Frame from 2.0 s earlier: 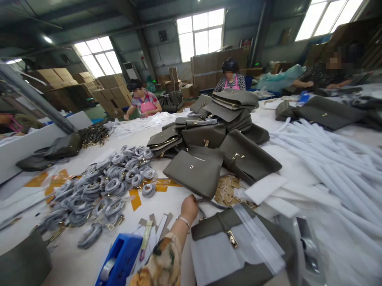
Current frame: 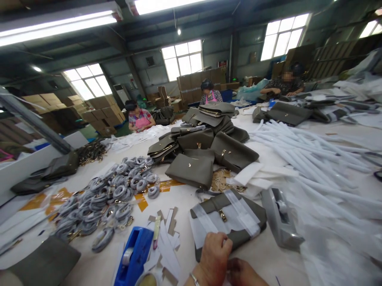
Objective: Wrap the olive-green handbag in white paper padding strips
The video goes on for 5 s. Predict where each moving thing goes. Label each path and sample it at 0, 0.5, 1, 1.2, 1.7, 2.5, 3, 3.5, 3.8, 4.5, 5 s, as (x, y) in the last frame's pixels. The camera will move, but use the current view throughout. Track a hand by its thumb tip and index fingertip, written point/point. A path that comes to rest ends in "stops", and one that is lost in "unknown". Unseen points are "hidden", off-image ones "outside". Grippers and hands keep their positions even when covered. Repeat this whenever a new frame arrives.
olive-green handbag: (228, 222) (221, 225) (226, 228) (220, 236) (218, 236) (218, 234) (224, 237) stops
long white paper strip: (204, 221) (196, 206) hidden hidden hidden (194, 201) (198, 201) (218, 211) (206, 235) (210, 244) (210, 242)
left hand: (224, 246)/(229, 245) (196, 208)/(200, 204) (185, 189)/(187, 185) (191, 189)/(193, 186) (200, 202)/(203, 197) (191, 213)/(186, 215) (194, 219)/(185, 219) (192, 223)/(185, 218) (190, 222)/(182, 218) (204, 281)/(211, 269) (207, 280)/(212, 272)

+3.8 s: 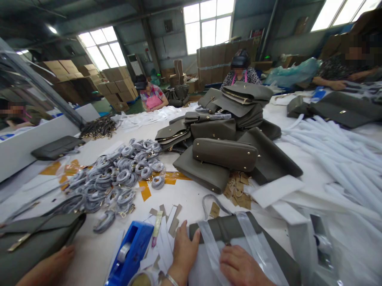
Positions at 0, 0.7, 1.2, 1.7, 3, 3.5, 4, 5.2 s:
long white paper strip: (213, 250) (215, 262) (215, 260) (211, 258) stops
left hand: (195, 230)/(186, 220) outside outside outside outside outside outside outside
right hand: (224, 269)/(221, 270) outside outside outside outside outside outside outside

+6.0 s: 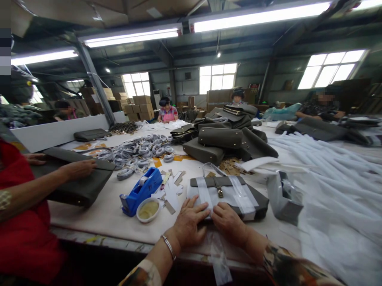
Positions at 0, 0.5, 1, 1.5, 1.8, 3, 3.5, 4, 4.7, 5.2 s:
small translucent paper piece: (220, 261) (219, 261) (212, 248) (219, 259) (216, 250) (211, 217) (207, 207) stops
left hand: (206, 227)/(213, 212) (207, 218)/(212, 213) (206, 217)/(212, 213) (206, 217)/(212, 212) (206, 217)/(212, 213) (206, 218)/(212, 213) (206, 214)/(208, 220) (206, 213)/(205, 221) (208, 211)/(208, 221) (203, 212)/(208, 216)
right hand: (213, 217)/(213, 222) (228, 260)/(215, 236) (216, 245)/(215, 250) (229, 282)/(216, 249) (219, 255)/(212, 252) (216, 220)/(210, 220) (206, 205)/(208, 209) (212, 218)/(213, 216) (214, 222)/(218, 223) (214, 212)/(216, 216)

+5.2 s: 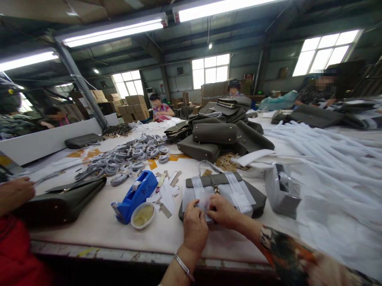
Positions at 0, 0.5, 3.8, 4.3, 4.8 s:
left hand: (199, 214)/(203, 218) (198, 214)/(202, 214) (207, 215)/(208, 206) (207, 217)/(208, 206) (211, 218)/(208, 207)
right hand: (211, 212)/(212, 217) (208, 209)/(207, 212) (274, 210)/(276, 216) (206, 198)/(206, 197) (197, 195)/(194, 189)

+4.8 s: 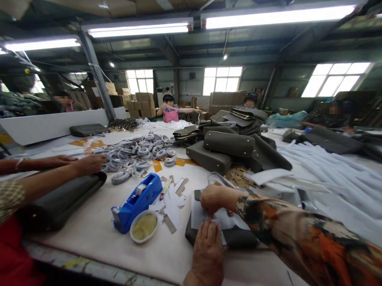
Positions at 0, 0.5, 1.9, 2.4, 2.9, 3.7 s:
right hand: (208, 211)/(207, 204) (242, 180)/(243, 180) (233, 226)/(233, 228) unknown

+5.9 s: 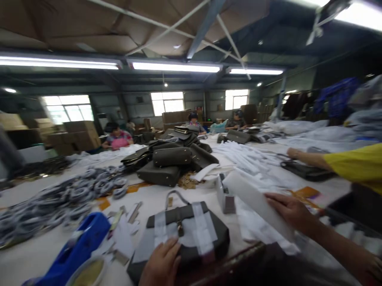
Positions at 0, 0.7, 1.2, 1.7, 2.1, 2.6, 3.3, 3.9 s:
olive-green handbag: hidden (185, 244) (184, 241) (184, 241) (184, 241) (184, 241) (187, 236) (190, 233)
long white paper strip: (160, 230) (160, 248) (158, 248) (160, 232) stops
white foam padding sheet: (258, 203) (195, 230) (186, 232) (185, 233) (179, 234) (187, 219) (191, 218) (177, 228)
right hand: (268, 200)/(261, 197) (195, 218)/(196, 224) (188, 221)/(184, 223) (195, 206)/(195, 212) (201, 212)/(202, 214) (196, 214)/(198, 215) (203, 222)/(201, 205) (204, 220)/(200, 206)

